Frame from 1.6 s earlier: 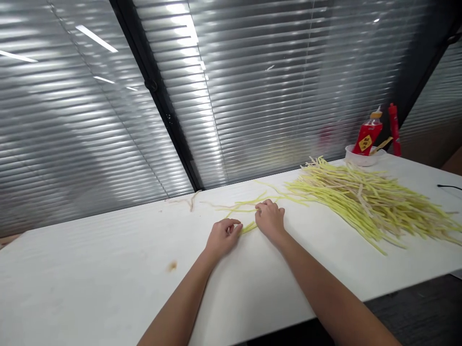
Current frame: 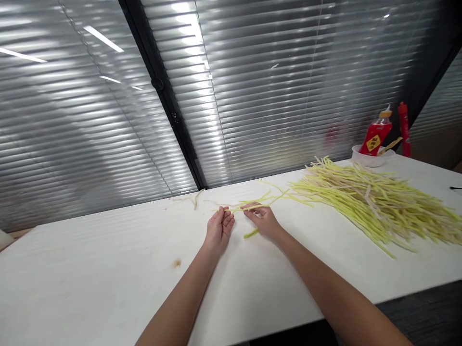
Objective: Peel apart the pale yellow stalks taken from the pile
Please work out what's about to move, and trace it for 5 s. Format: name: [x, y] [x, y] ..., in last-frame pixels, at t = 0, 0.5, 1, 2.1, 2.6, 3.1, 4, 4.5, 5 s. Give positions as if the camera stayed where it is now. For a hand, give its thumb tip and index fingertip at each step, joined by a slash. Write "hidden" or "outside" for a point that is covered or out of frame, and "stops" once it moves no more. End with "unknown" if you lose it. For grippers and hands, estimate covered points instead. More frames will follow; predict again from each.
pale yellow stalk: [251, 208] [254, 211] [257, 227] [239, 197] [236, 212] [230, 210] [225, 210] [226, 218] [223, 223]
left hand: [222, 207]/[226, 208] [235, 212]/[236, 214] [238, 215]/[239, 222] [237, 213]/[236, 221] [240, 215]/[240, 223] [238, 215]/[238, 220] [228, 210]/[228, 216] [204, 205]/[206, 208] [204, 205]/[206, 209]
right hand: [245, 211]/[242, 209] [244, 214]/[242, 214] [243, 219]/[240, 218] [244, 217]/[245, 217] [245, 218]/[242, 218] [243, 218]/[243, 223] [242, 218]/[242, 211] [242, 225]/[242, 219] [235, 237]/[232, 235]

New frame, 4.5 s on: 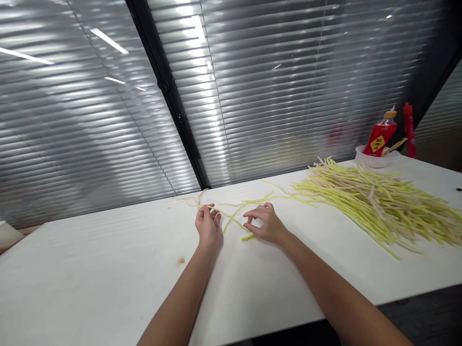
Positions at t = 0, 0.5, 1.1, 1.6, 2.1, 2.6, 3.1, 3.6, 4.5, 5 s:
pale yellow stalk: [230, 217] [227, 222] [236, 214] [248, 234] [253, 254] [251, 253] [240, 255] [235, 255] [234, 257] [242, 254]
left hand: [208, 204]/[209, 207] [207, 205]/[210, 208] [207, 206]/[205, 204] [221, 204]/[225, 201] [244, 215]/[248, 224] [244, 215]/[247, 226] [245, 218]/[248, 226] [245, 218]/[250, 226] [247, 220]/[253, 230] [246, 220]/[253, 226]
right hand: [245, 225]/[245, 219] [239, 236]/[235, 234] [259, 207]/[259, 209] [263, 198]/[263, 200] [244, 214]/[246, 216] [244, 215]/[251, 217] [246, 214]/[244, 215] [246, 215]/[246, 216] [247, 217]/[245, 221] [249, 212]/[248, 215]

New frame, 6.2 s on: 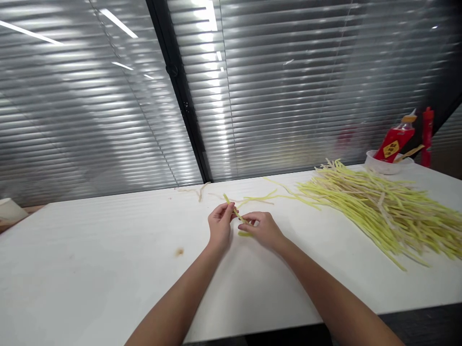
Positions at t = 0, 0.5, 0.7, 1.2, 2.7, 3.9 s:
left hand: [234, 206]/[235, 206] [233, 204]/[234, 205] [232, 204]/[233, 205] [232, 204]/[232, 205] [221, 201]/[221, 202] [242, 210]/[242, 209]
right hand: [240, 227]/[239, 222] [242, 221]/[242, 217] [243, 218]/[243, 216] [243, 218]/[242, 219] [245, 219]/[242, 225] [253, 205]/[250, 201]

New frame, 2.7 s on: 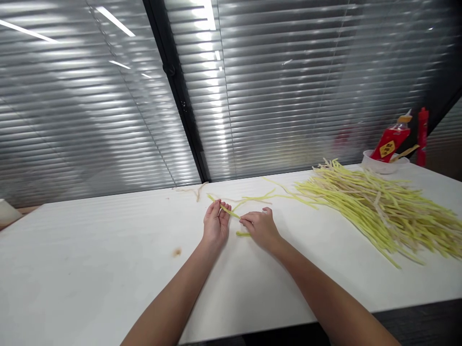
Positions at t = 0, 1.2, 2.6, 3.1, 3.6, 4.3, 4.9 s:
pale yellow stalk: [228, 210] [238, 207] [237, 206] [237, 207] [235, 207] [234, 207] [258, 223]
left hand: [219, 201]/[219, 202] [240, 210]/[240, 209] [242, 211]/[243, 210] [242, 212]/[241, 211] [241, 211]/[239, 214] [239, 210]/[235, 216] [250, 223]/[252, 216]
right hand: [243, 219]/[240, 225] [251, 205]/[248, 200] [247, 215]/[238, 204] [246, 216]/[235, 213] [244, 215]/[237, 214] [242, 216]/[237, 217] [266, 197]/[269, 187]

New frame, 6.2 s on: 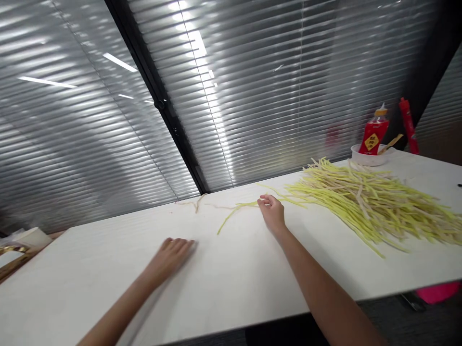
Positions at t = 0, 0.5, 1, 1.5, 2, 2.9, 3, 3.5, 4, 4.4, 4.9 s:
short folded yellow stalk: [165, 253] [46, 274] [46, 274] [46, 274] [46, 274] hidden hidden hidden hidden hidden hidden
pale yellow stalk: [240, 206] [241, 205] [242, 205] [244, 201] [244, 197] [237, 194] [231, 195] [218, 220] [224, 222] [221, 221] [212, 222]
pale yellow stalk: [290, 200] [290, 200] [289, 199] [281, 202] [273, 204] stops
left hand: [182, 252]/[195, 244] [107, 255]/[126, 238] [227, 221]/[221, 214] [213, 217]/[216, 218] [219, 218]/[223, 218] [216, 217]/[217, 214] [219, 216]/[218, 214] [226, 221]/[222, 219] [228, 223]/[224, 222] [232, 226]/[228, 222] [232, 222]/[234, 223]
right hand: [260, 200]/[260, 198] [259, 203]/[258, 201] [267, 206]/[267, 199] [268, 206]/[268, 206] [255, 202]/[256, 192] [259, 197]/[259, 196] [253, 202]/[252, 201] [237, 219]/[237, 222] [243, 216]/[242, 217] [242, 219]/[242, 221] [237, 227]/[237, 224]

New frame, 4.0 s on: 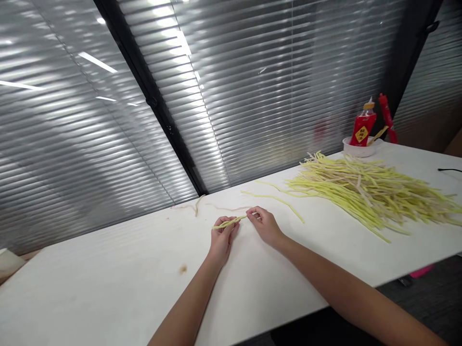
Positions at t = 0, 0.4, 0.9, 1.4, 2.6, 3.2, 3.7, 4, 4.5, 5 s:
pale yellow stalk: [229, 222] [225, 221] [216, 223] [215, 223] [216, 224] [216, 223] [221, 216] [225, 215] [240, 212] [249, 213]
left hand: [234, 222]/[229, 222] [238, 224]/[234, 221] [238, 220]/[240, 222] [236, 220]/[238, 223] [239, 221]/[240, 222] [238, 221]/[238, 223] [242, 226]/[241, 222] [240, 225]/[239, 225] [245, 228]/[247, 225] [249, 233]/[250, 235]
right hand: [248, 214]/[247, 215] [248, 216]/[247, 219] [244, 226]/[242, 223] [243, 226]/[243, 225] [247, 225]/[245, 225] [247, 226]/[242, 228] [247, 222]/[247, 227] [245, 226]/[245, 230] [245, 220]/[243, 215] [247, 217]/[248, 221]

